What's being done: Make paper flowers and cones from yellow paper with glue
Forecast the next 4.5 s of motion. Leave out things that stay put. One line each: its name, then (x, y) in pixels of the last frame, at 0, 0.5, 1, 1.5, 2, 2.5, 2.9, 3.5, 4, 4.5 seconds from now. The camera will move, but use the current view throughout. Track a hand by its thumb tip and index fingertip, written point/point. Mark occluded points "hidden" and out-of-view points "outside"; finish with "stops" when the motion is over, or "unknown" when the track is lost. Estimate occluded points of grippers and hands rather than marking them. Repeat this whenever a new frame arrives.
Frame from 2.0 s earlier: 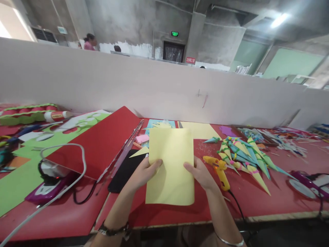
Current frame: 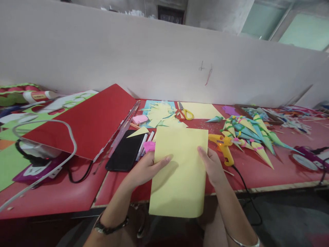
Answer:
folded yellow paper sheet: (179, 172) (180, 171) (180, 171) (179, 172) (179, 175) (178, 176) (170, 183) (163, 181) (166, 179) (167, 174)
left hand: (173, 158)/(175, 159) (172, 157)/(175, 152) (172, 156)/(174, 153) (172, 157)/(175, 153) (170, 155)/(173, 155) (172, 161)/(174, 156) (166, 169)/(168, 161) (159, 163)/(161, 160) (160, 160)/(163, 158) (162, 161)/(164, 161)
right hand: (197, 147)/(189, 148) (197, 148)/(189, 147) (197, 146)/(189, 146) (197, 147)/(190, 150) (198, 145)/(190, 151) (198, 145)/(193, 152) (195, 148)/(189, 146) (190, 150)/(180, 153) (189, 151)/(182, 160) (193, 149)/(186, 156)

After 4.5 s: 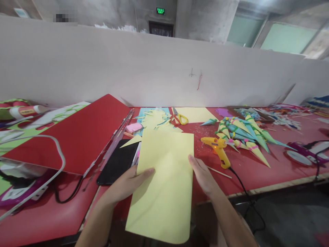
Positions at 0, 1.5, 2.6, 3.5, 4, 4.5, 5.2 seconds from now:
folded yellow paper sheet: (163, 184) (163, 173) (160, 168) (160, 157) (158, 154) (157, 150) (153, 147)
left hand: (157, 170)/(160, 169) (154, 164)/(157, 166) (150, 163)/(154, 162) (152, 167)/(156, 163) (150, 165)/(153, 160) (149, 162)/(152, 158) (147, 160)/(152, 159)
right hand: (188, 154)/(182, 162) (187, 157)/(194, 173) (181, 165)/(193, 177) (182, 162)/(189, 178) (183, 160)/(190, 176) (184, 160)/(193, 174) (180, 163)/(186, 181)

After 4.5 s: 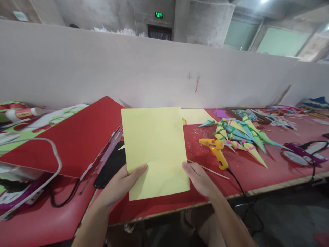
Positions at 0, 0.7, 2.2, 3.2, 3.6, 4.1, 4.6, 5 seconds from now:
folded yellow paper sheet: (155, 152) (151, 149) (151, 163) (151, 186) (153, 187) (154, 190) (155, 192) (156, 193)
left hand: (147, 165)/(150, 161) (145, 162)/(150, 161) (142, 177)/(147, 171) (147, 177)/(146, 178) (148, 179)/(149, 178) (149, 181)/(151, 176) (149, 184)/(152, 171) (150, 186)/(153, 168)
right hand: (181, 162)/(191, 176) (178, 165)/(184, 183) (171, 175)/(181, 192) (173, 170)/(183, 179) (178, 163)/(178, 173) (180, 161)/(180, 167) (181, 160)/(182, 167) (186, 157)/(194, 171)

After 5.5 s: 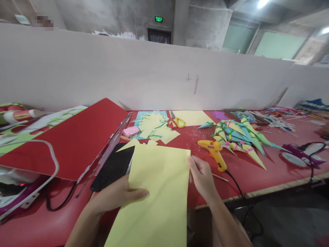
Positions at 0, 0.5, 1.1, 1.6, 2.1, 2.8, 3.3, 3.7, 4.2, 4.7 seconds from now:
folded yellow paper sheet: (155, 197) (155, 199) (154, 202) (150, 195) (154, 206) (159, 219) (148, 212) (139, 209) (135, 206) (130, 217)
left hand: (149, 192)/(154, 178) (149, 177)/(152, 173) (152, 178)/(151, 177) (146, 170)/(147, 167) (145, 164)/(143, 145) (160, 174)/(156, 182) unknown
right hand: (188, 158)/(193, 173) (184, 160)/(188, 173) (185, 158)/(189, 173) (177, 162)/(174, 169) (169, 171)/(177, 184) (165, 180)/(167, 187) (172, 182)/(174, 185) (180, 178)/(181, 181) (172, 173)/(169, 170) (162, 179)/(164, 189)

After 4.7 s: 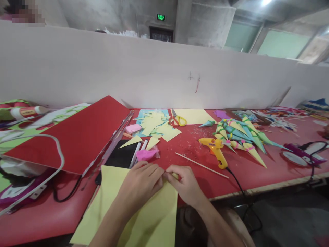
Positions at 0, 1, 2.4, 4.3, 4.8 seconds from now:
folded yellow paper sheet: (133, 208) (163, 201) (155, 209) (138, 213) (140, 212)
left hand: (162, 172)/(159, 182) (126, 167)/(128, 175) (166, 171)/(164, 181) unknown
right hand: (163, 174)/(165, 183) (187, 164)/(191, 173) (177, 172)/(174, 176) (166, 168)/(164, 175) (168, 168)/(166, 176)

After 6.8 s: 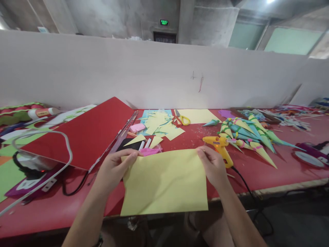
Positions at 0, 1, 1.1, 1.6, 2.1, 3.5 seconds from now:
folded yellow paper sheet: (166, 181) (168, 199) (165, 196) (150, 191) (162, 199) (165, 149)
left hand: (139, 152)/(140, 157) (158, 165)/(156, 170) (152, 163)/(151, 168) (130, 158)/(131, 161) (148, 161)/(146, 166) (170, 177)/(172, 149)
right hand: (197, 149)/(195, 157) (177, 167)/(174, 172) (180, 166)/(177, 171) (195, 159)/(193, 163) (177, 165)/(177, 171) (163, 187)/(170, 161)

